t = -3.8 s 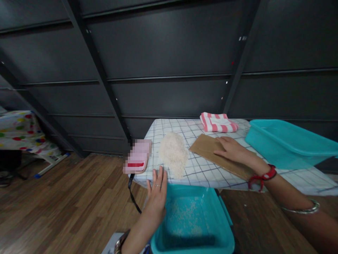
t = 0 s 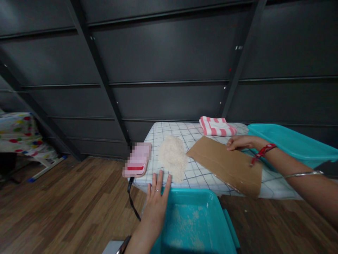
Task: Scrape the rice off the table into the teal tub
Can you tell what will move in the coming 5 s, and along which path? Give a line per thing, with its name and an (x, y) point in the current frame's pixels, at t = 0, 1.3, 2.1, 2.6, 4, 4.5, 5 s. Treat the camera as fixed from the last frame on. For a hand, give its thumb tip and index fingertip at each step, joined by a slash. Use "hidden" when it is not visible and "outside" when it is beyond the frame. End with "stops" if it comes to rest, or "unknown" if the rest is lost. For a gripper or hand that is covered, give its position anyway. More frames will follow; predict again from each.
brown cardboard sheet: (227, 163) (228, 157) (233, 155) (233, 157) (232, 164) (237, 182) hidden
right hand: (226, 149)/(228, 151) (240, 162)/(218, 157) (240, 158)/(222, 153) (249, 155)/(229, 153) (246, 164)/(225, 163) (256, 181)/(238, 192) unknown

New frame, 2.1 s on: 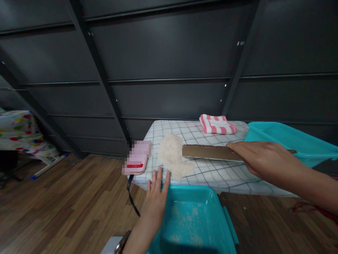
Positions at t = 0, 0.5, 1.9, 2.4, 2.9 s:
brown cardboard sheet: (232, 153) (232, 155) (231, 162) (237, 180) hidden
right hand: (240, 156)/(222, 151) (248, 153)/(228, 150) (245, 162)/(224, 160) (256, 179)/(237, 189) unknown

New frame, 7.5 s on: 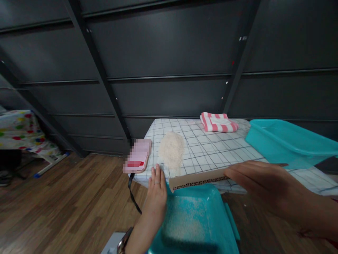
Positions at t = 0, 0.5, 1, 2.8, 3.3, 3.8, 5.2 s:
brown cardboard sheet: hidden (227, 174) hidden hidden hidden (240, 169) (223, 170)

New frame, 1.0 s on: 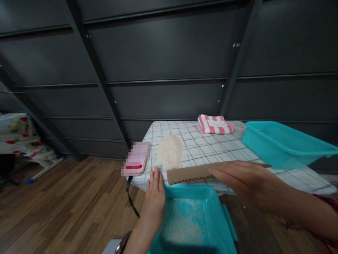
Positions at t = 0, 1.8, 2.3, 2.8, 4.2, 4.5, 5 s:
brown cardboard sheet: hidden hidden hidden (235, 170) (219, 171) (228, 164) (209, 131)

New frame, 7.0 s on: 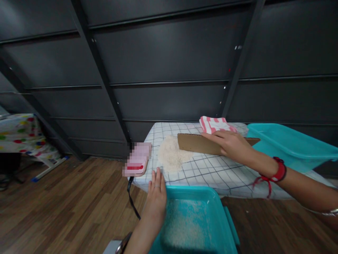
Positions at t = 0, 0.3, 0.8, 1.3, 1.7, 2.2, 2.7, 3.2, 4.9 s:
brown cardboard sheet: (217, 145) (221, 150) (226, 154) (228, 151) (226, 160) (232, 174) (244, 172) (249, 176) hidden
right hand: (221, 142)/(201, 135) (228, 146)/(207, 138) (230, 150)/(209, 145) (232, 147)/(212, 142) (234, 157)/(210, 152) (244, 173)/(212, 168) (257, 182)/(226, 168) (258, 176)/(226, 169) unknown

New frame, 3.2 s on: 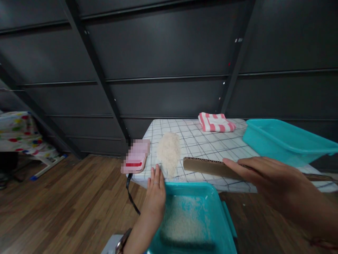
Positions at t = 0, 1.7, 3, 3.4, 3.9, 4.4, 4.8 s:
brown cardboard sheet: (248, 171) hidden (243, 186) (234, 175) (222, 139) (203, 130) (209, 130)
left hand: (151, 196)/(163, 170) (151, 196)/(163, 170) (154, 189)/(165, 168) (152, 194)/(164, 170) stops

